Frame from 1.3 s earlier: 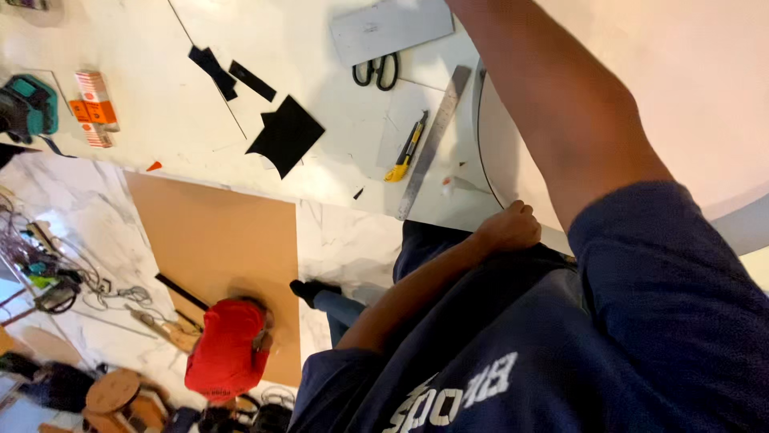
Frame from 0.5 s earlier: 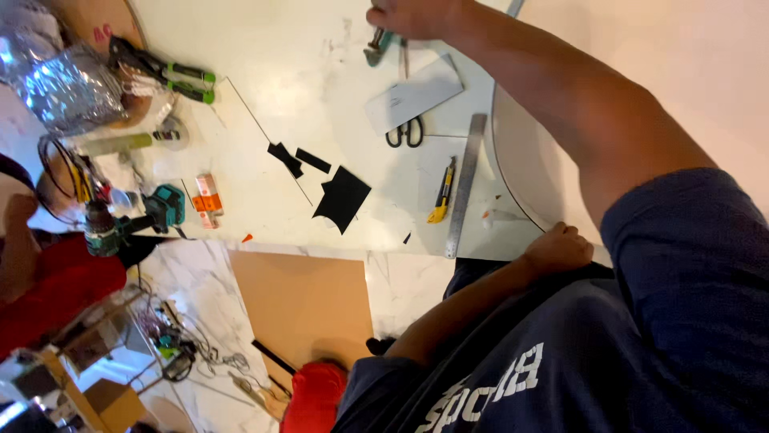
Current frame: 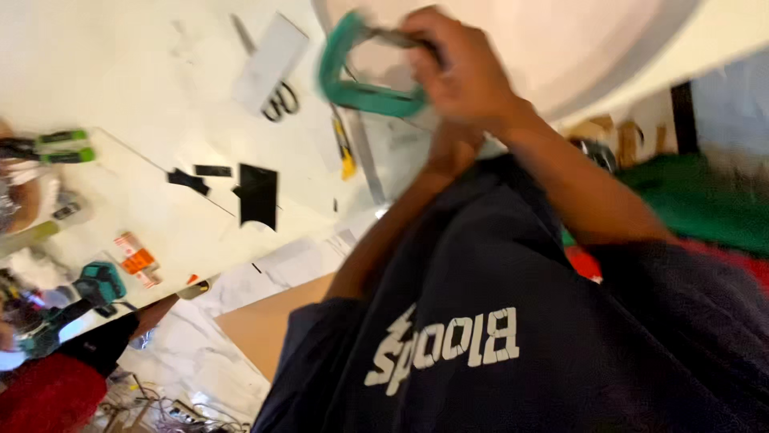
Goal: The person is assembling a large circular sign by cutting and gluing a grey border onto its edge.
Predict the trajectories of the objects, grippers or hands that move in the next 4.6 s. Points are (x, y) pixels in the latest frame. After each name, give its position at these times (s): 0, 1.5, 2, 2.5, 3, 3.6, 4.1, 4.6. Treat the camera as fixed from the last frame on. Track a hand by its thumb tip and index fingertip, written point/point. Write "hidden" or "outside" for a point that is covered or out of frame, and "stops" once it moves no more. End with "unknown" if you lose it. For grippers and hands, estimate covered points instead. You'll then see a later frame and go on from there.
green C-clamp: (367, 70) (499, 137) (491, 140) (486, 138) (487, 141) (480, 140) stops
left hand: (456, 119)/(458, 121) (477, 114)/(468, 119) (479, 114)/(468, 110) (473, 114)/(465, 109) (474, 112)/(466, 110) (470, 111)/(465, 111) (462, 108)/(461, 115) (463, 109)/(461, 113)
right hand: (404, 68)/(397, 52) (500, 145)/(482, 137) (489, 142)/(488, 144) (484, 145)/(487, 145) (486, 147)/(488, 150) (485, 150)/(474, 147) (479, 147)/(475, 144) (482, 146)/(481, 147)

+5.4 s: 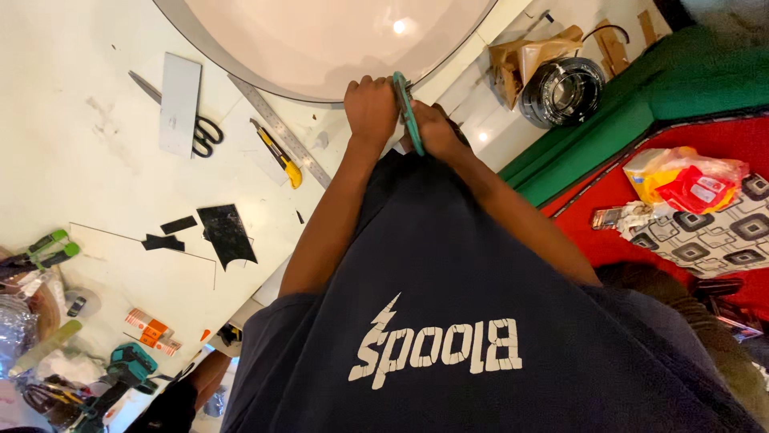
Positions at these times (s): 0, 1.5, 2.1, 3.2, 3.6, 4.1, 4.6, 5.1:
left hand: (384, 96)/(387, 99) (404, 104)/(392, 95) (398, 98)/(388, 100) stops
right hand: (409, 99)/(402, 124) (405, 120)/(408, 113) (412, 123)/(412, 116) (410, 106)/(403, 107) (416, 105)/(403, 108) (411, 108)/(404, 105) (411, 109)/(404, 106) (406, 113)/(407, 112)

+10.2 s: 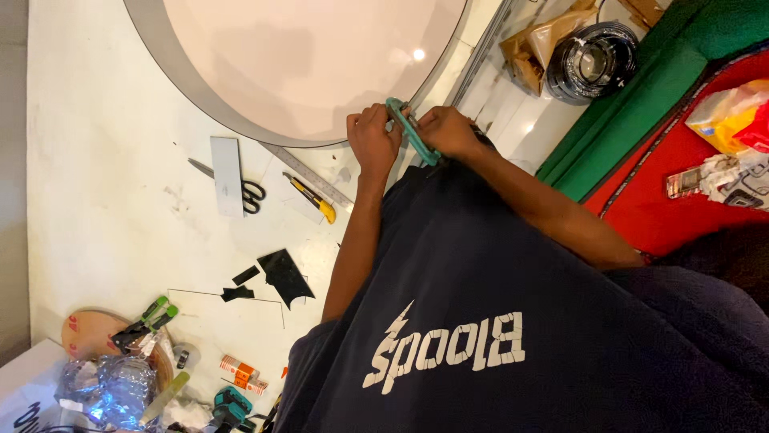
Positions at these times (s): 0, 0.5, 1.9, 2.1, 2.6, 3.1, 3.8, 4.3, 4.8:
green C-clamp: (411, 131) (411, 131) (414, 130) (414, 129) (416, 128) (424, 122) (435, 118) (480, 55) (380, 48)
right hand: (418, 135)/(418, 128) (417, 135)/(419, 126) (421, 136)/(422, 128) (422, 136)/(421, 131) (418, 140)/(416, 132) (424, 124)/(417, 130) (426, 119)/(422, 130) (475, 57)/(463, 66) (404, 20)/(415, 28)

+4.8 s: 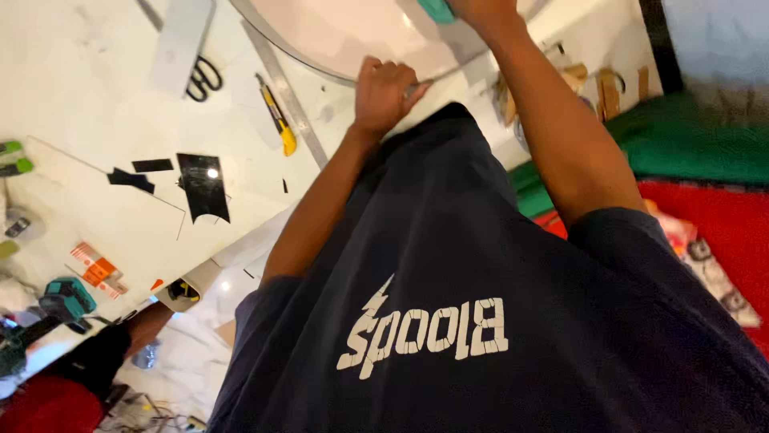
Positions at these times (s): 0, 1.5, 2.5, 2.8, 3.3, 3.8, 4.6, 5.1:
green C-clamp: (437, 8) (410, 6) (431, 19) (437, 23) stops
left hand: (431, 81)/(409, 85) (434, 79)/(405, 83) (436, 80)/(412, 66) (429, 76)/(412, 66) (428, 67)/(408, 64) (424, 71)/(409, 74) (413, 80)/(406, 84) (402, 80)/(403, 88)
right hand: outside/(485, 14) outside (437, 88)/(431, 78) (429, 84)/(432, 76) (430, 63)/(430, 64) (433, 88)/(422, 77) (435, 74)/(429, 78) (431, 74)/(428, 76)

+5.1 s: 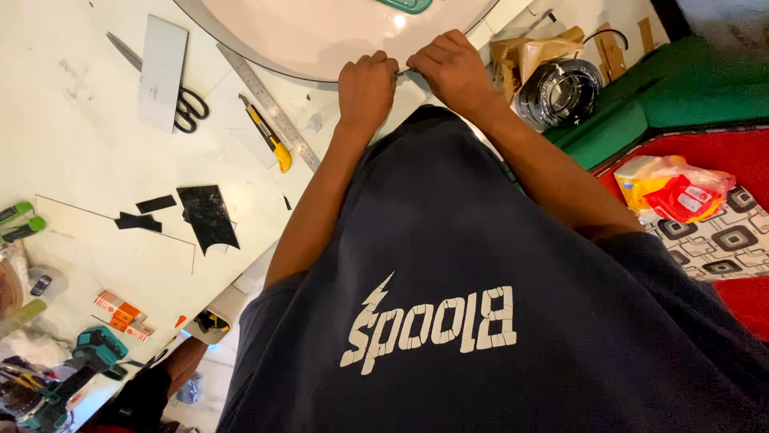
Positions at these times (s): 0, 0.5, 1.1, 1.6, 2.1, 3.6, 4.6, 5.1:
left hand: (385, 73)/(387, 82) (395, 88)/(391, 77) (396, 89)/(393, 86) (384, 80)/(390, 81) (385, 83)/(393, 79) (408, 73)/(397, 73) stops
right hand: (413, 60)/(410, 63) (413, 63)/(411, 66) (416, 62)/(414, 56) (419, 61)/(415, 54) (416, 69)/(414, 56) (428, 75)/(416, 65) (415, 70)/(411, 67) (415, 70)/(409, 68)

